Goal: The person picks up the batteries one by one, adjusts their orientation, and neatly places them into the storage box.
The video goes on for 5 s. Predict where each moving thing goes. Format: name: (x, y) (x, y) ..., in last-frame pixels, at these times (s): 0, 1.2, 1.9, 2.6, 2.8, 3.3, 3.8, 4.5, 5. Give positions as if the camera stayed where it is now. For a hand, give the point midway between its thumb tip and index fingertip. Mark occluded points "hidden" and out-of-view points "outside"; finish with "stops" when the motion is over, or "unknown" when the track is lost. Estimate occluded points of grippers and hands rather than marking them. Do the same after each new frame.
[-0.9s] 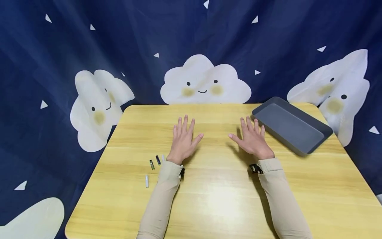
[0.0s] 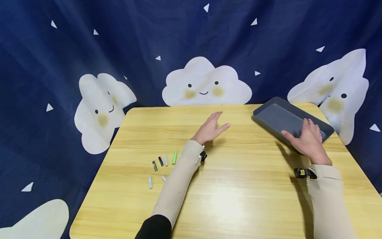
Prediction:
gray rectangular storage tray: (291, 125) (294, 125) (295, 126) (291, 127) (290, 127) (289, 128) (286, 128) (276, 128) (268, 128)
left hand: (226, 117) (248, 116) (255, 117) (258, 118) (257, 118) (260, 123) (256, 122) (248, 124) (241, 125)
right hand: (296, 124) (313, 139) (312, 142) (313, 143) (312, 143) (312, 144) (306, 145) (295, 143) (290, 141)

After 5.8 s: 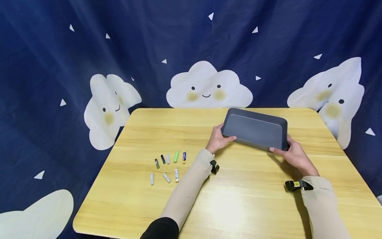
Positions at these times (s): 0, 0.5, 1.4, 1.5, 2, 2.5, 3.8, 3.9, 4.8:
gray rectangular storage tray: (255, 129) (246, 130) (231, 129) (230, 129) (227, 129) (225, 129) (224, 129) stops
left hand: (229, 130) (220, 133) (206, 134) (205, 134) (202, 134) (201, 135) (200, 136) (200, 136) (194, 133)
right hand: (276, 139) (268, 137) unknown

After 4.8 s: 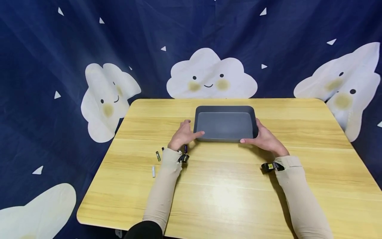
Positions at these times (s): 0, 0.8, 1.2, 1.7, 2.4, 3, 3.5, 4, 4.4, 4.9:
bright green battery: (177, 149) (177, 149) (177, 149) (177, 149) (177, 148) (179, 138) (185, 132) (191, 124) (195, 121) (198, 119)
left hand: (196, 126) (165, 138) (173, 147) (176, 150) (176, 150) (178, 140) (184, 133) (190, 126) (194, 123) (197, 121)

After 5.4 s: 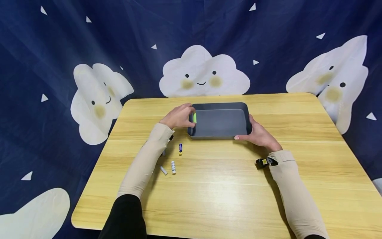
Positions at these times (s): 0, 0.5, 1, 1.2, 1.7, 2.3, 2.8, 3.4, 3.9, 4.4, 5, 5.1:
left hand: (194, 120) (195, 121) (195, 123) (194, 124) (193, 125) (192, 125) (191, 125) (191, 124) (191, 124) (192, 117) (184, 117) (181, 119)

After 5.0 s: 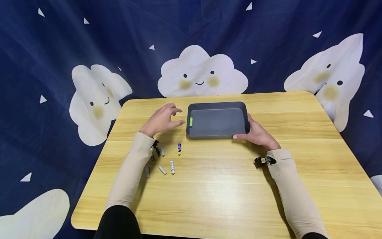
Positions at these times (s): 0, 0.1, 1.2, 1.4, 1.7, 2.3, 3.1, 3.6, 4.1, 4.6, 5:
blue and yellow battery: (180, 149) (180, 149) (180, 149) (180, 149) (180, 149) (179, 149) (177, 142) (178, 134) (180, 127) (183, 121) (185, 117)
left hand: (182, 117) (179, 119) (178, 146) (178, 149) (178, 151) (178, 150) (176, 144) (176, 135) (178, 129) (181, 123) (184, 119)

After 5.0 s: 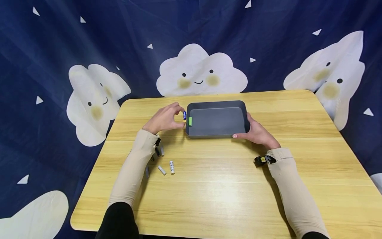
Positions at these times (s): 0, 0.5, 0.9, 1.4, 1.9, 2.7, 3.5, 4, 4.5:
blue and yellow battery: (184, 117) (188, 115) (191, 116) (193, 118) stops
left hand: (183, 119) (187, 117) (190, 117) (192, 120) stops

